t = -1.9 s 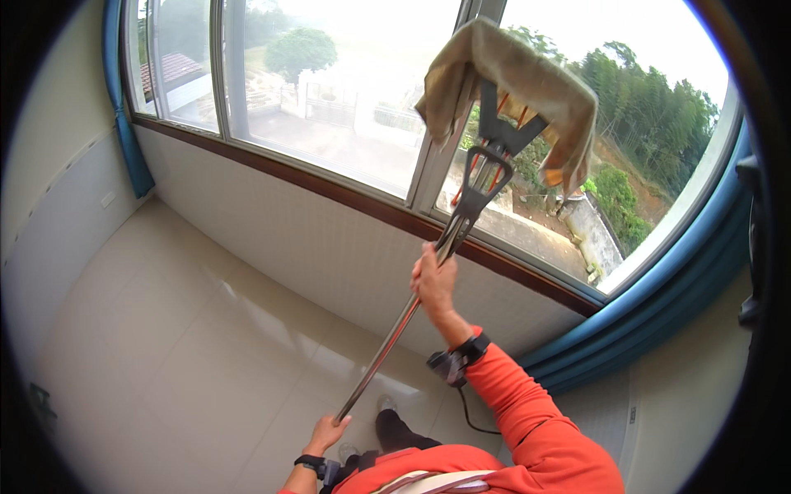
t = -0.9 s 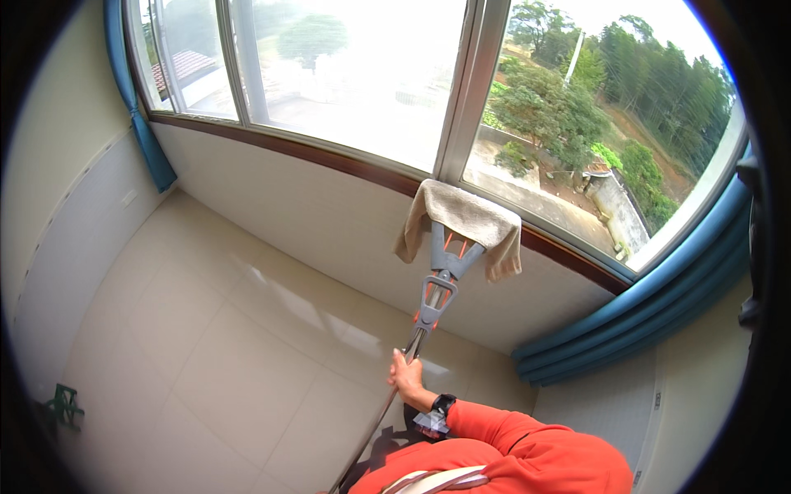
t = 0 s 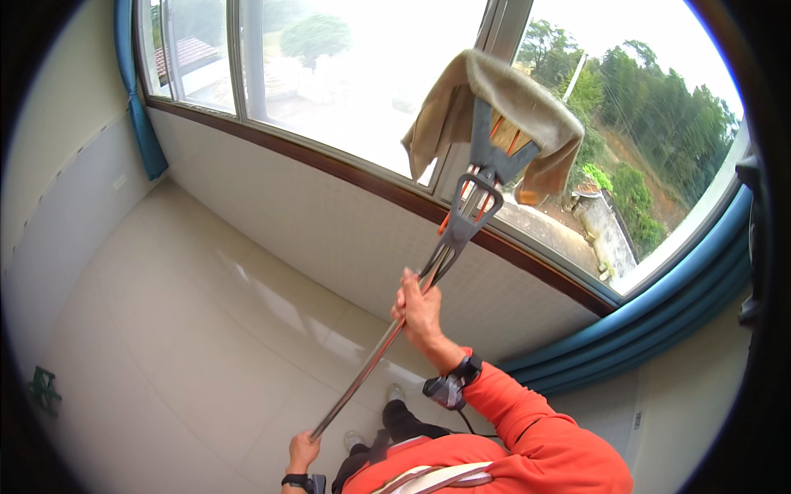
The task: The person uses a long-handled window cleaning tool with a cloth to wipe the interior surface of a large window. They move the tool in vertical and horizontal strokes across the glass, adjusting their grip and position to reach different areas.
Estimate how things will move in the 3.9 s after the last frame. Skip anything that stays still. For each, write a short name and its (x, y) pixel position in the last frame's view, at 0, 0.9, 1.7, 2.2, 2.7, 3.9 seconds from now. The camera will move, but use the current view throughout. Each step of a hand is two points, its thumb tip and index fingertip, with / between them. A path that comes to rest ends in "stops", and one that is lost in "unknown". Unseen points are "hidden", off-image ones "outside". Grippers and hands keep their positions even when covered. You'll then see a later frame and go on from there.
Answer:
long-handled mop with beige cloth: (460, 230) (454, 239) (513, 109) hidden hidden (514, 266)
left hand: (324, 434)/(317, 439) (336, 436)/(326, 442) (373, 392)/(368, 396) (476, 177)/(465, 224) outside/(519, 4) (328, 419)/(320, 417)
right hand: (407, 270)/(407, 284) (409, 279)/(406, 296) (468, 192)/(465, 183) (523, 276)/(518, 264) (527, 317)/(522, 315) (454, 299)/(447, 291)

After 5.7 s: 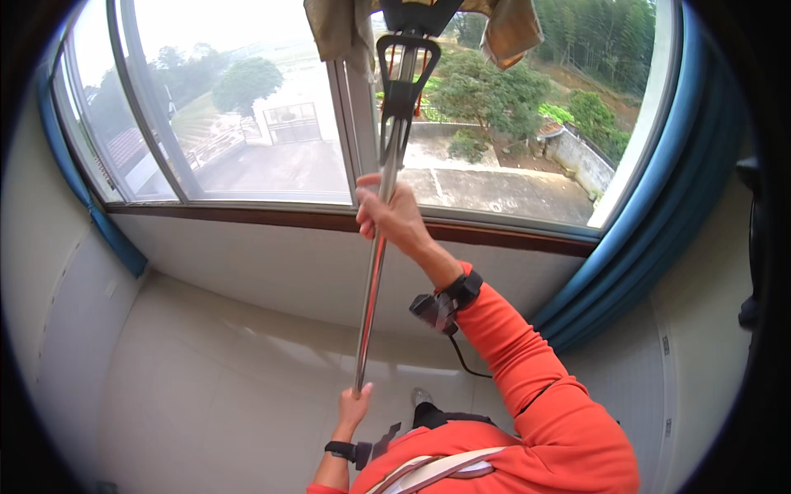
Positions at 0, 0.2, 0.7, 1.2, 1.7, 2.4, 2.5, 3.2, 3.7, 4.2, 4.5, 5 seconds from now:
long-handled mop with beige cloth: (399, 101) (394, 225) (404, 317) (516, 293) (523, 296) (399, 326) (406, 325) (627, 127) (501, 220) (415, 309) (422, 246) outside
left hand: (372, 383)/(365, 395) (353, 439)/(345, 450) (333, 493)/outside (346, 435)/(340, 440) (338, 444)/(331, 455) outside outside (464, 370)/(443, 377) (380, 422)/(370, 428) (374, 491)/outside (393, 453)/(390, 461) (437, 262)/(452, 262)
right hand: (361, 189)/(360, 182) (356, 301)/(355, 292) (370, 376)/(369, 379) (474, 324)/(471, 326) (468, 328)/(464, 329) (374, 389)/(377, 393) (378, 387)/(380, 391) (583, 150)/(576, 163) (438, 280)/(438, 291) (379, 373)/(388, 384) (395, 326)/(399, 324) (455, 274)/(449, 234)

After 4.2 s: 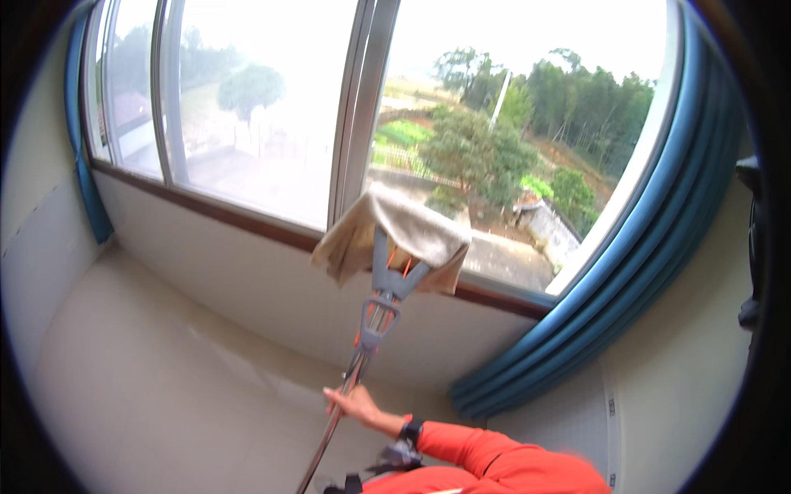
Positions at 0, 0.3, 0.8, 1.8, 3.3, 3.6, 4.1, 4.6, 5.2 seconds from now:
long-handled mop with beige cloth: (370, 338) (389, 278) outside (580, 12) hidden hidden hidden hidden outside
left hand: outside (325, 479)/(320, 486) (414, 278)/(425, 283) (484, 325)/(476, 329) (627, 67)/(615, 96) (562, 66)/(556, 99) (626, 91)/(618, 121) (636, 95)/(624, 120) (417, 30)/(422, 67)
right hand: (325, 391)/(332, 405) (353, 344)/(355, 344) (426, 294)/(425, 260) (509, 239)/(548, 200) outside outside outside (643, 26)/(665, 24) outside

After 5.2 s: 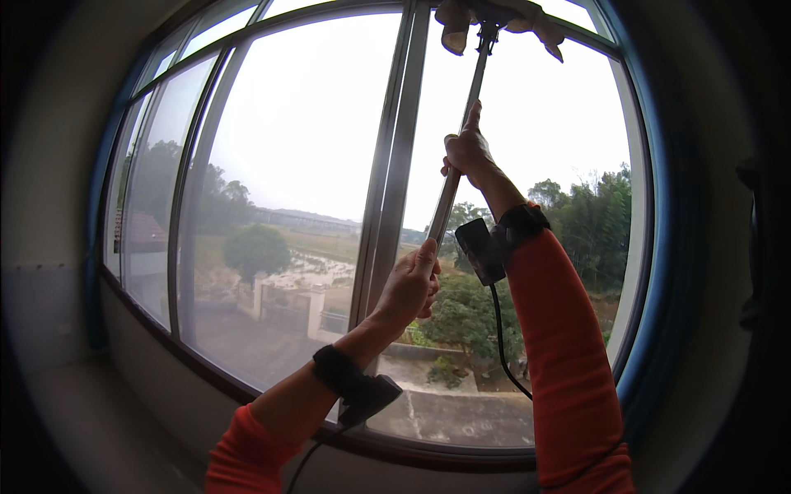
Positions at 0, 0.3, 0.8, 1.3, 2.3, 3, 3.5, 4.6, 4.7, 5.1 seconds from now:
long-handled mop with beige cloth: (481, 64) (385, 56) (348, 81) (297, 132) (158, 285) (141, 263) (128, 289) (131, 292) stops
sliding mesh window screen: (287, 210) (287, 210) (287, 210) (287, 210) (287, 210) (295, 234) (320, 272) (323, 282) (321, 277) (355, 268)
left hand: (432, 235)/(438, 270) (334, 217)/(343, 252) (292, 236)/(297, 266) (261, 297)/(267, 314) (155, 308)/(163, 319) (143, 314)/(151, 328) (136, 315)/(139, 324) (139, 311)/(147, 326) (140, 311)/(146, 330) (142, 313)/(148, 333)
right hand: (452, 138)/(486, 105) (372, 129)/(408, 94) (339, 146)/(378, 114) (286, 215)/(310, 178) (227, 389)/(235, 370) (354, 339)/(351, 317) (456, 361)/(454, 339) (285, 337)/(284, 336) (294, 339)/(294, 339) (336, 354)/(336, 352)

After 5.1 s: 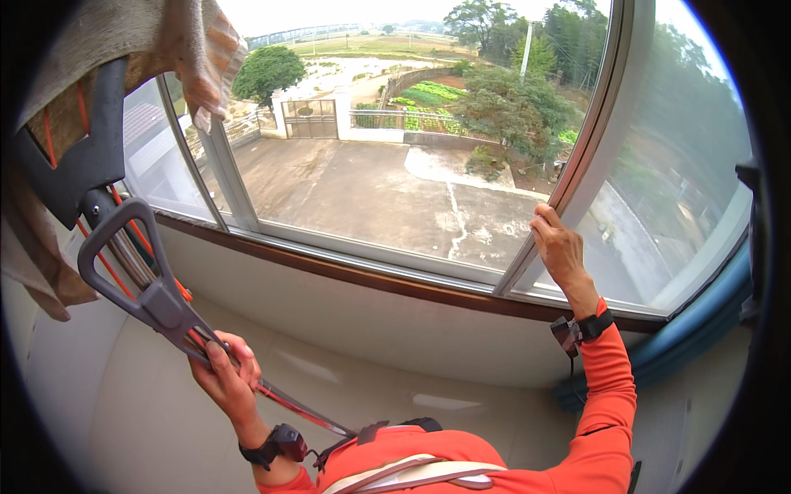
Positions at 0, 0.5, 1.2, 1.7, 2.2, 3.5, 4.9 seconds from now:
long-handled mop with beige cloth: (164, 308) (191, 306) (418, 253) (438, 257) (454, 176) hidden hidden
sliding mesh window screen: (674, 161) (710, 132) hidden hidden hidden hidden hidden
left hand: (205, 341)/(235, 351) (228, 341)/(252, 339) (410, 301)/(421, 281) (424, 302)/(435, 282) (440, 234)/(450, 231) unknown
right hand: (537, 230)/(538, 227) (541, 233)/(543, 226) (397, 405)/(396, 395) (363, 451)/(362, 426) (367, 425)/(365, 411) (507, 118)/(554, 69) (425, 429)/(468, 412)

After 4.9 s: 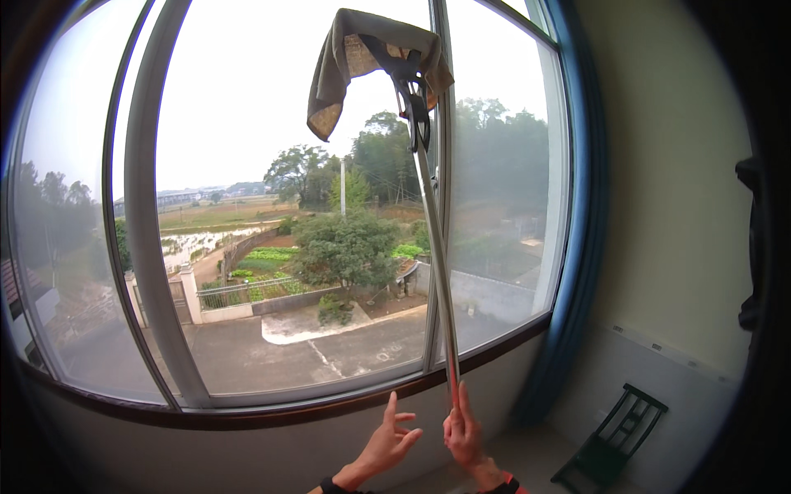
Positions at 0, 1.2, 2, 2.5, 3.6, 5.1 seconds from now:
long-handled mop with beige cloth: (419, 123) (399, 22) (237, 14) (140, 52) (133, 138) (245, 470)
left hand: (419, 431)/(389, 394) outside (276, 450)/(280, 442) (171, 288)/(204, 266) (239, 459)/(249, 483) unknown
right hand: (454, 414)/(464, 386) (470, 218)/(475, 192) (279, 259)/(293, 194) (166, 250)/(194, 188) (159, 180)/(174, 173) outside

